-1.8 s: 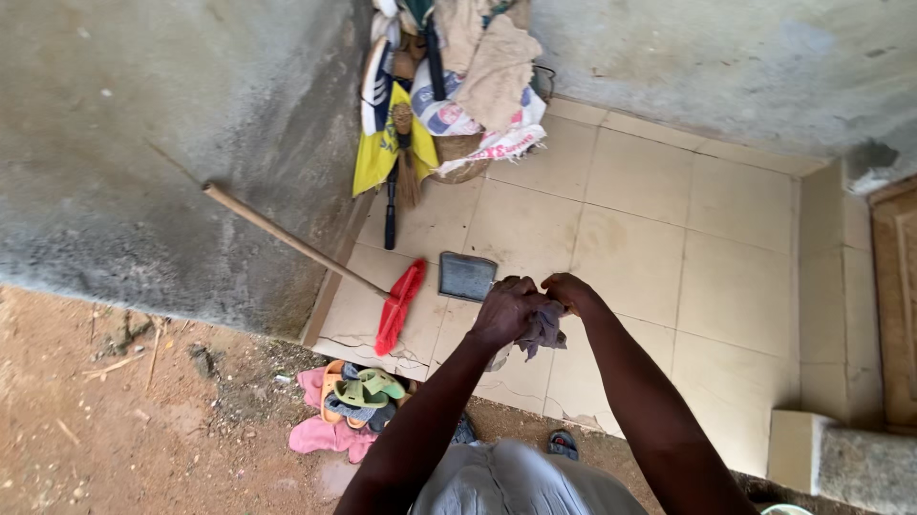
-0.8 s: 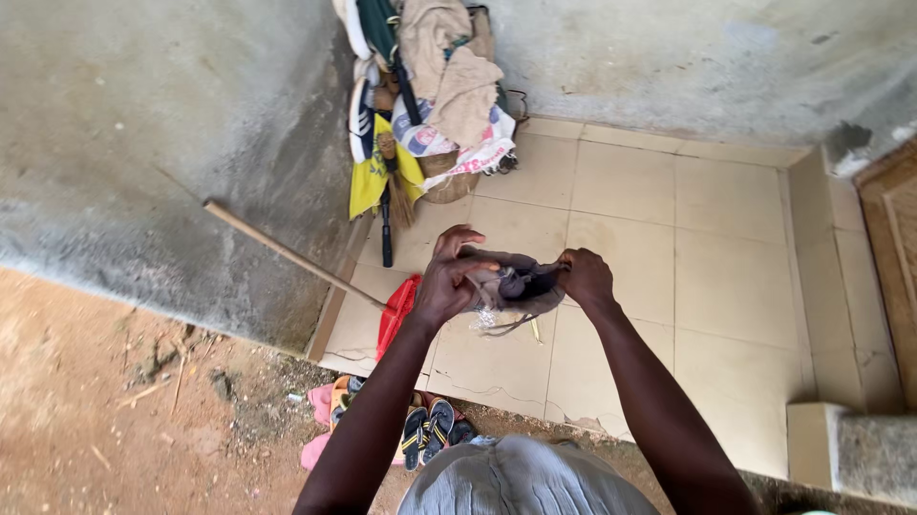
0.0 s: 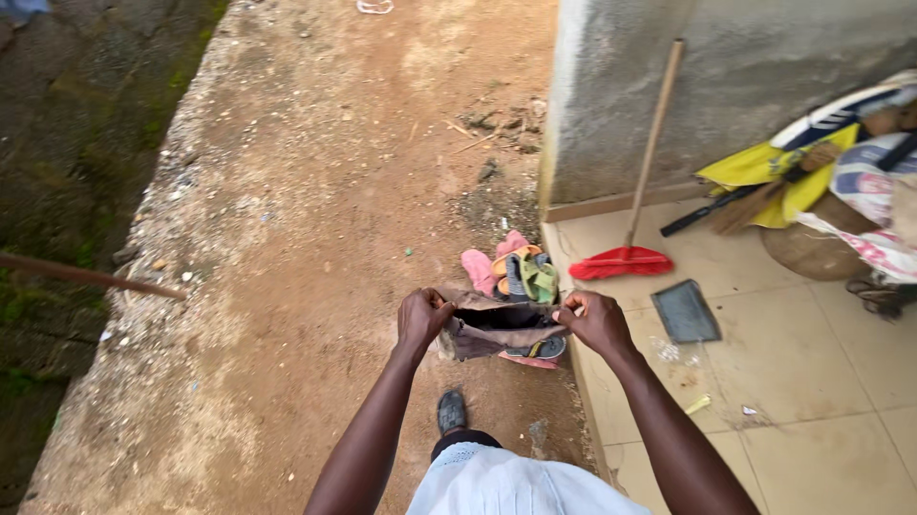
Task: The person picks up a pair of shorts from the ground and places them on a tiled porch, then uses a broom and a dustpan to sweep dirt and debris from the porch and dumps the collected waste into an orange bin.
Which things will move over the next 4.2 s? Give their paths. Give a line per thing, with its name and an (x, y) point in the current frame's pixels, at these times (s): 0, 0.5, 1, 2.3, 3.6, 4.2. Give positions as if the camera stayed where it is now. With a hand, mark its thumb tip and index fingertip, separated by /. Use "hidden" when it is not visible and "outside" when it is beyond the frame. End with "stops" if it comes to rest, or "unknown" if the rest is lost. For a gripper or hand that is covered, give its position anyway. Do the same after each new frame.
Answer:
gray-purple shorts: (502, 326) (343, 307) (332, 319) (391, 305) (750, 467) outside
left hand: (452, 305)/(438, 309) (267, 322)/(276, 314) (254, 332)/(256, 320) (334, 271)/(332, 270) (695, 406)/(715, 393) outside
right hand: (555, 313)/(566, 311) (402, 272)/(406, 268) (373, 259)/(379, 255) (465, 266)/(457, 260) outside outside

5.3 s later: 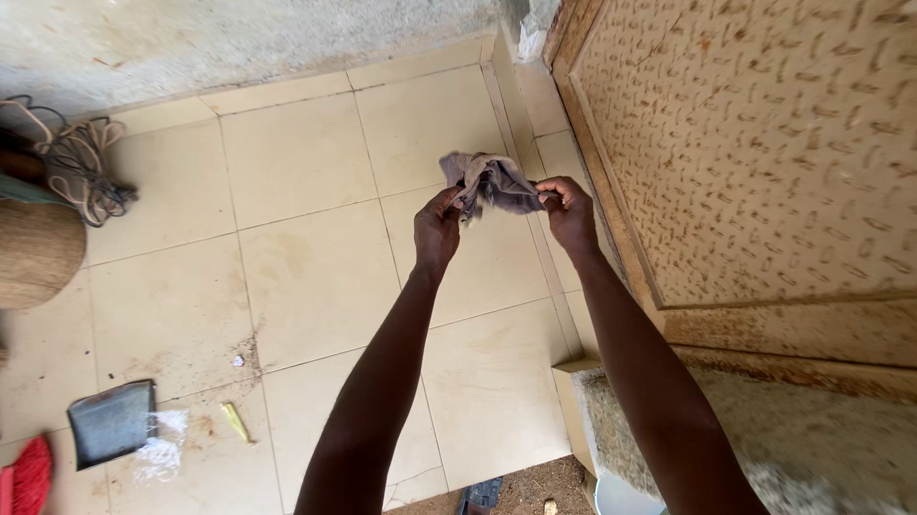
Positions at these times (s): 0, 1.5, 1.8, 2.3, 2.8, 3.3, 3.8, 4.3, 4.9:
gray-purple shorts: (491, 183) (493, 232) (488, 219) (489, 210) (498, 218) stops
left hand: (457, 204)/(459, 190) (420, 291)/(396, 243) (420, 292)/(395, 244) (418, 293)/(394, 245) (421, 292)/(398, 243) (419, 300)/(406, 260) (406, 397)/(428, 394) outside outside
right hand: (545, 197)/(539, 188) (465, 191)/(470, 188) (492, 168)/(500, 154) (475, 220)/(480, 206) (445, 212)/(443, 210) (448, 312)/(451, 318) (434, 399)/(436, 404) outside outside

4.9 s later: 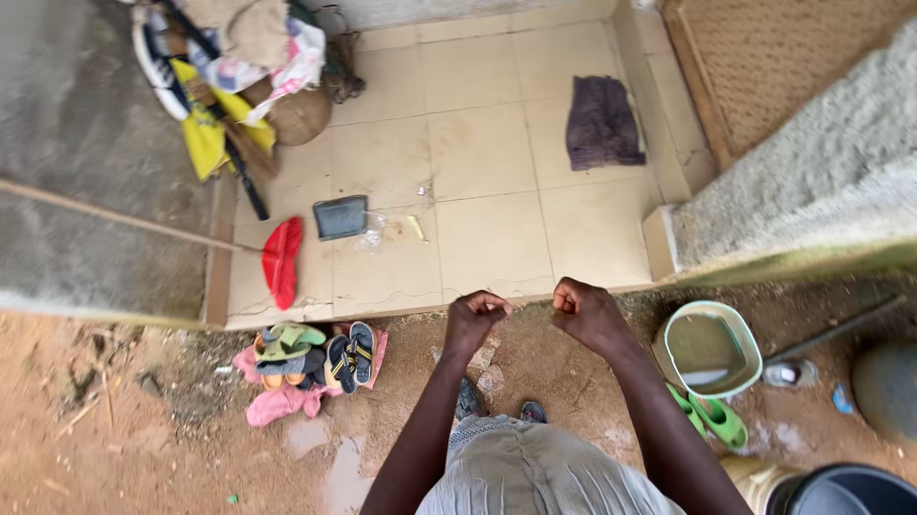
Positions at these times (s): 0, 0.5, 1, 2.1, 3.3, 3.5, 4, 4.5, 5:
red broom with wooden handle: (281, 260) (281, 260) (281, 260) (281, 260) (241, 229) (271, 222) (397, 108) (437, 78) (365, 96)
left hand: (506, 310)/(505, 307) (483, 322)/(483, 317) (282, 312)/(291, 319) (116, 255)/(130, 252) (202, 197)/(178, 189) (245, 150)/(226, 143) (364, 117)/(367, 108) (383, 76)/(377, 77) (306, 84)/(298, 87)
right hand: (551, 316)/(551, 305) (493, 341)/(485, 315) (288, 308)/(289, 298) (68, 189)/(70, 180) (88, 98)/(108, 90) (153, 104)/(155, 95) (274, 106)/(304, 103) (318, 75)/(336, 78) (250, 101)/(265, 102)

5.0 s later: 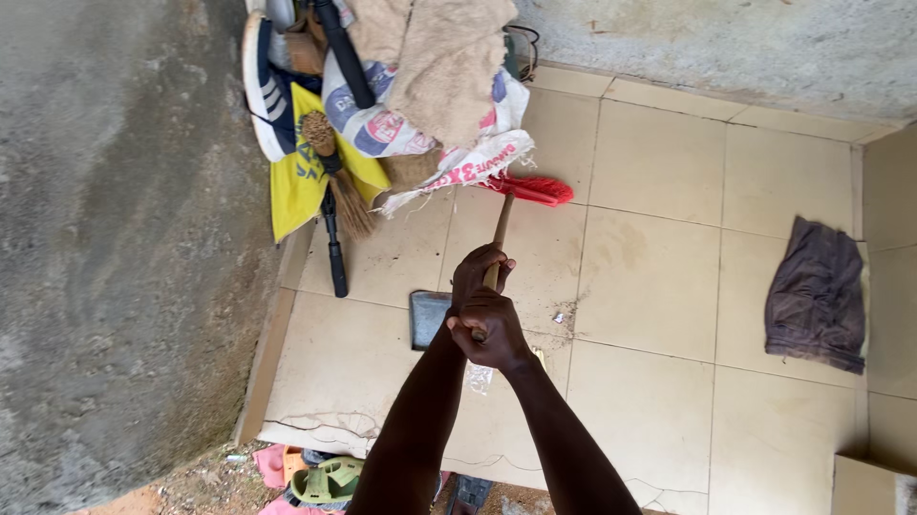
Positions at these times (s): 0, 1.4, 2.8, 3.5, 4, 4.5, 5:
red broom with wooden handle: (519, 189) (403, 242) (479, 200) (465, 258) (465, 259) (544, 169) (520, 249)
left hand: (513, 261)/(501, 261) (379, 306)/(372, 314) (530, 247)/(516, 261) (532, 279)/(515, 295) (529, 280)/(512, 298) (578, 262)/(565, 255) (623, 314)/(601, 323)
right hand: (453, 320)/(478, 333) (330, 398)/(359, 386) (511, 305)/(544, 328) (531, 310)/(550, 332) (518, 312)/(519, 325) (544, 272)/(564, 292) (638, 391)/(654, 419)

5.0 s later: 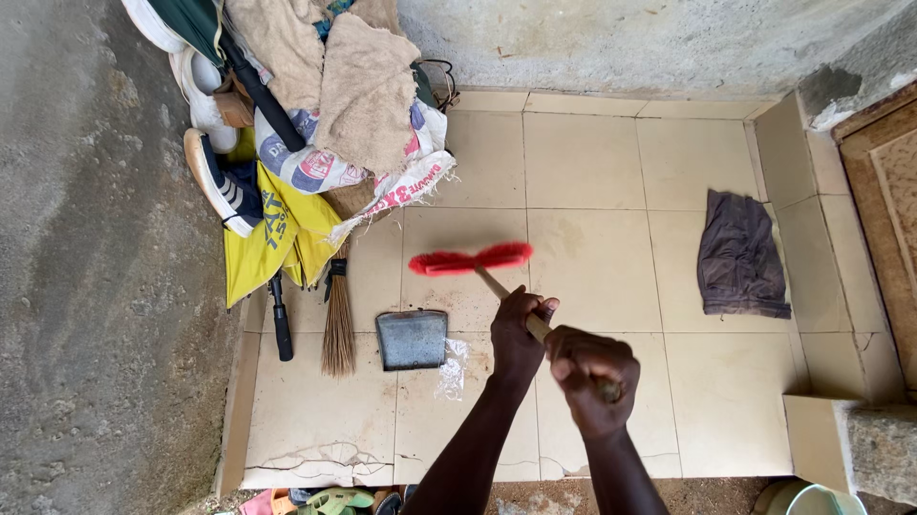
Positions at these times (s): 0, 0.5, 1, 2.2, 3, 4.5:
red broom with wooden handle: (471, 260) (485, 200) (499, 179) (536, 149) (560, 230) (446, 345)
left hand: (554, 300)/(536, 312) (547, 246)/(530, 253) (509, 248)/(497, 248) (569, 212)/(565, 213) (636, 284)/(616, 292) (512, 377)/(500, 389)
right hand: (556, 361)/(578, 384) (544, 268)/(562, 291) (464, 270)/(480, 294) (549, 215)/(570, 236) (651, 323)/(667, 348) (526, 492)/(561, 508)

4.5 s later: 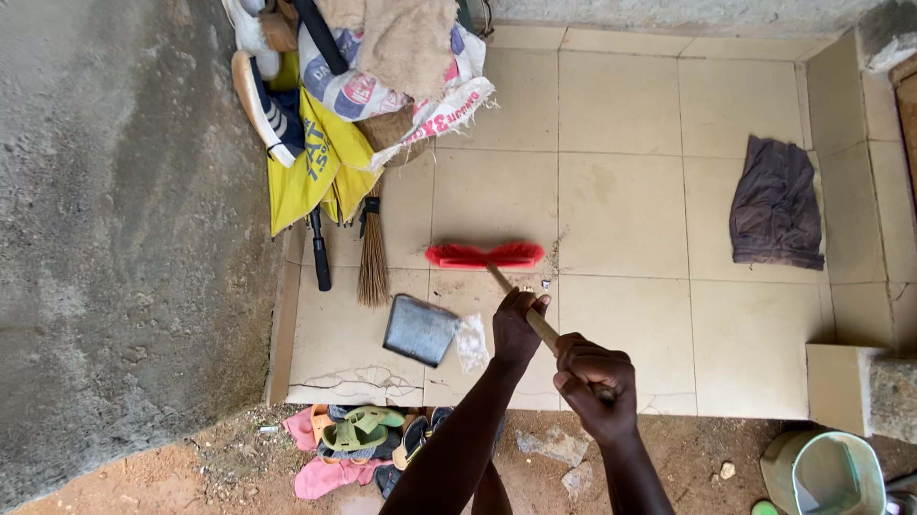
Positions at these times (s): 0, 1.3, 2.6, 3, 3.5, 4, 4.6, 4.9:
red broom with wooden handle: (484, 257) (369, 229) (379, 212) (377, 208) (378, 214) (385, 223) (386, 230) (382, 230)
short straw hand broom: (372, 246) (372, 246) (348, 239) (303, 131) (292, 144) stops
left hand: (544, 296)/(532, 306) (447, 252)/(431, 236) (379, 279)/(370, 272) (351, 169)/(341, 164) (344, 209)/(337, 208) (346, 268)/(325, 266) (342, 269)/(336, 271) (330, 238)/(328, 260)
right hand: (560, 378)/(592, 393) (443, 219)/(440, 223) (451, 124)/(464, 155) (444, 122)/(459, 152) (447, 141)/(465, 168) (467, 136)/(483, 169) (434, 95)/(444, 121) (447, 122)/(457, 146)

